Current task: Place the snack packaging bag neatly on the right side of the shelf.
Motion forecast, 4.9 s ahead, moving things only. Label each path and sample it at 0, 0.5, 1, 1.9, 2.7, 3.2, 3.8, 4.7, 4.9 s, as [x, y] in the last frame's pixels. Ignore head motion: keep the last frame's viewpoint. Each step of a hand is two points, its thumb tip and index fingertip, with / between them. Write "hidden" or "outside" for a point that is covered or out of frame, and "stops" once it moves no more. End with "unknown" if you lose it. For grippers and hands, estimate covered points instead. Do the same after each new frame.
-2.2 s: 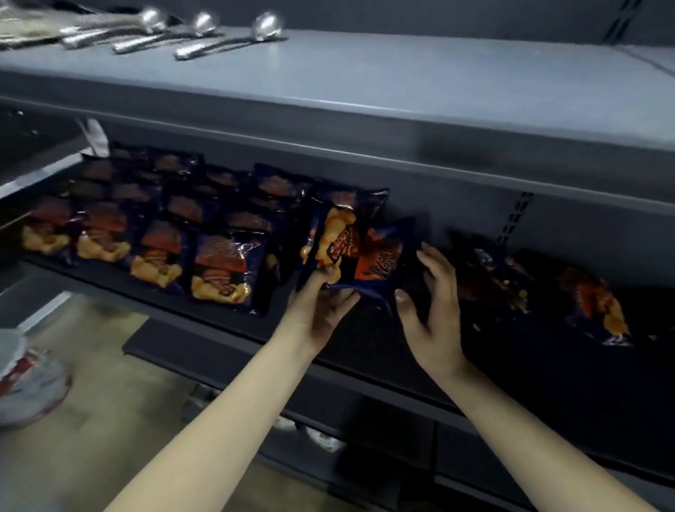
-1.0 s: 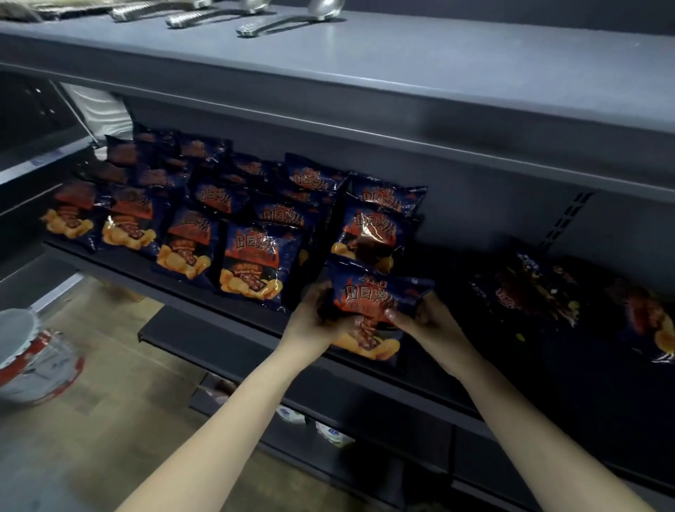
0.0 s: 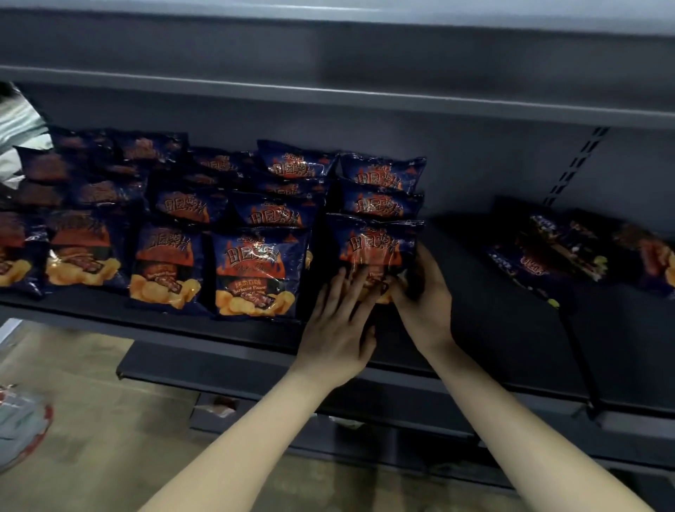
dark blue chip bag: hidden hidden hidden outside outside outside outside [579, 251] [480, 272]
left hand: [370, 327]/[373, 286] [369, 326]/[363, 277] [429, 284]/[425, 237] outside outside outside outside [557, 266]/[551, 233] [464, 265]/[452, 247]
right hand: [388, 276]/[414, 240] [381, 286]/[409, 243] [442, 281]/[453, 247] outside outside outside outside [627, 253]/[585, 234] [528, 248]/[528, 197]

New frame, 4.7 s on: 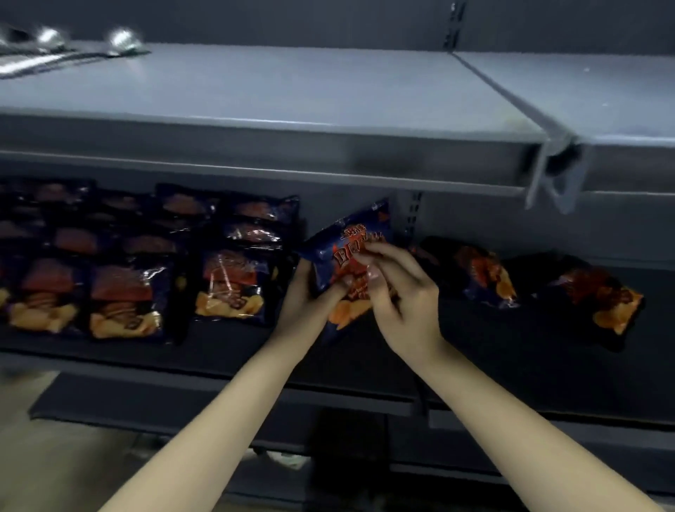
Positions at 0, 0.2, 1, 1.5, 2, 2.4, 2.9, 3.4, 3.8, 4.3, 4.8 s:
dark blue chip bag: [350, 264] [276, 282] [207, 324] [241, 312] [232, 306] [234, 305] [224, 310] stops
left hand: [350, 278]/[342, 251] [274, 279]/[258, 264] [169, 342]/[135, 305] [211, 352]/[200, 305] [206, 338]/[199, 300] [205, 336]/[200, 296] [214, 341]/[203, 289] [328, 346]/[333, 295] [444, 379]/[458, 327] [563, 389]/[568, 338] [586, 400]/[573, 359]
right hand: [373, 263]/[359, 250] [303, 262]/[321, 224] [208, 340]/[221, 301] [230, 332]/[259, 297] [236, 334]/[258, 288] [223, 344]/[230, 292] [237, 343]/[260, 293] [363, 352]/[392, 317] [487, 395]/[524, 367] [605, 393]/[661, 362] [591, 362]/[621, 323]

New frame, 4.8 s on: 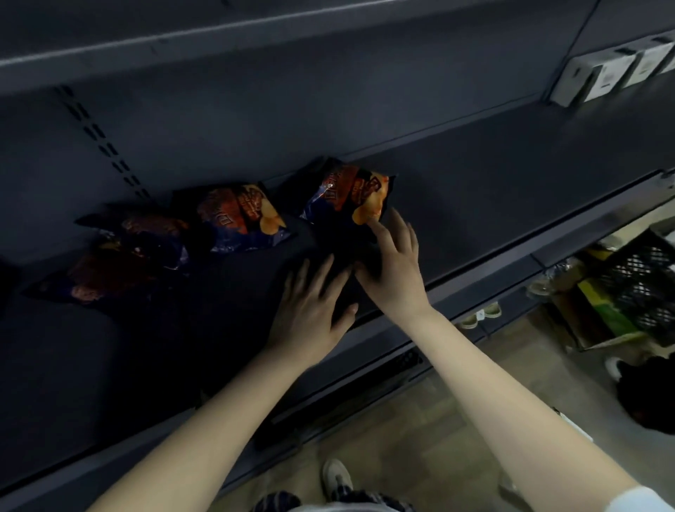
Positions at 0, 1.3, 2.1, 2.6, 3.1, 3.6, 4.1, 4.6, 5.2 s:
dark blue chip bag: [350, 196] [339, 255] [322, 261] [305, 263] outside outside outside [20, 337] [36, 259]
left hand: [355, 305]/[346, 266] [309, 300]/[300, 287] [285, 315]/[276, 299] [242, 322]/[238, 292] outside outside outside [44, 450]/[44, 405] [76, 401]/[86, 366]
right hand: [358, 262]/[368, 215] [349, 317]/[334, 303] [311, 293]/[328, 224] [292, 286]/[317, 227] outside outside outside [41, 347]/[55, 308] [48, 263]/[79, 225]

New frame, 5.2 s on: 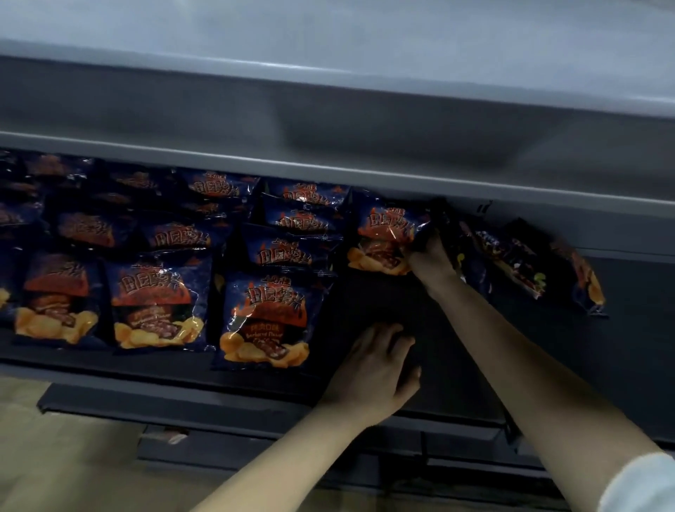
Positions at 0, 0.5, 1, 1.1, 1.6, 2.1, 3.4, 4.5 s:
dark blue chip bag: [578, 277] [578, 277] [578, 277] [578, 277] [578, 277] [566, 271] [442, 331] [402, 320]
left hand: [419, 367]/[408, 339] [419, 366]/[416, 328] [427, 368]/[424, 335] [440, 361]/[435, 329] [526, 363]/[531, 345] [534, 403]/[529, 367] [458, 372]/[439, 327] [407, 416]/[409, 373]
right hand: [397, 244]/[419, 224] [398, 247]/[428, 206] [465, 237]/[492, 181] [498, 245]/[520, 189] [585, 301]/[596, 257] [574, 313]/[588, 280] [450, 405]/[457, 364] [402, 340]/[416, 292]

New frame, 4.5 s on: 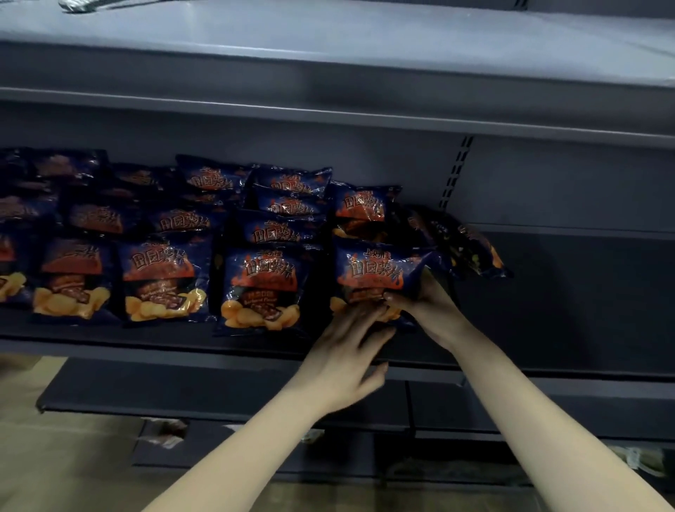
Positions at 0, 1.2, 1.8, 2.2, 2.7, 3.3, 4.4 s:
dark blue chip bag: [378, 281] [362, 240] [361, 225] stops
dark blue chip bag: [475, 250] [475, 250] [483, 247] [486, 248] [535, 234] [428, 270] [360, 276]
left hand: [386, 362]/[386, 328] [387, 372]/[384, 334] [461, 287]/[462, 251] [472, 314]/[476, 276] [513, 312]/[501, 249] [420, 272]/[401, 235] [379, 374]/[377, 347]
right hand: [378, 298]/[390, 262] [382, 253]/[388, 248] [478, 266]/[488, 223] [469, 275]/[462, 239] [565, 246]/[572, 215] [475, 260]/[501, 233] [370, 284]/[387, 258]

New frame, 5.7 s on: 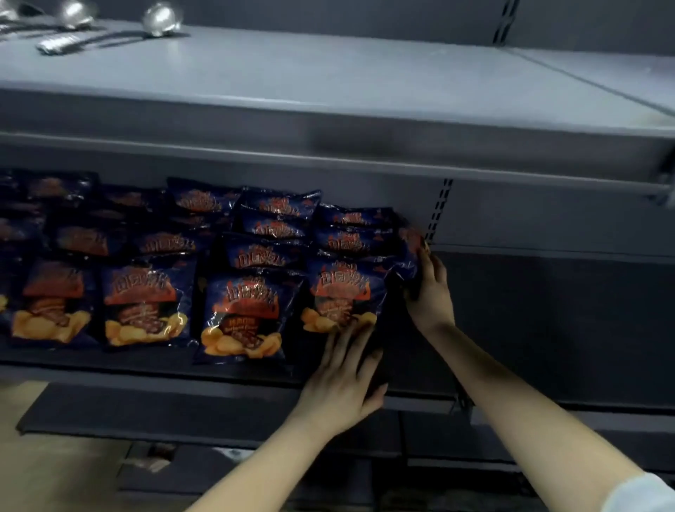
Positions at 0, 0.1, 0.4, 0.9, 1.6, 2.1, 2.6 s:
dark blue chip bag: [409, 253] [411, 252] [441, 236] [404, 277] [353, 365] [343, 333] [351, 321]
left hand: [381, 381]/[371, 350] [382, 380]/[370, 349] [383, 380]/[371, 351] [419, 327]/[393, 278] [329, 364]/[312, 301] [287, 369]/[286, 317] [280, 361]/[275, 312]
right hand: [400, 279]/[424, 244] [416, 282]/[427, 246] [443, 274]/[452, 250] [374, 336]/[406, 289] [361, 378]/[384, 345] [354, 340]/[366, 311] [358, 328]/[387, 292]

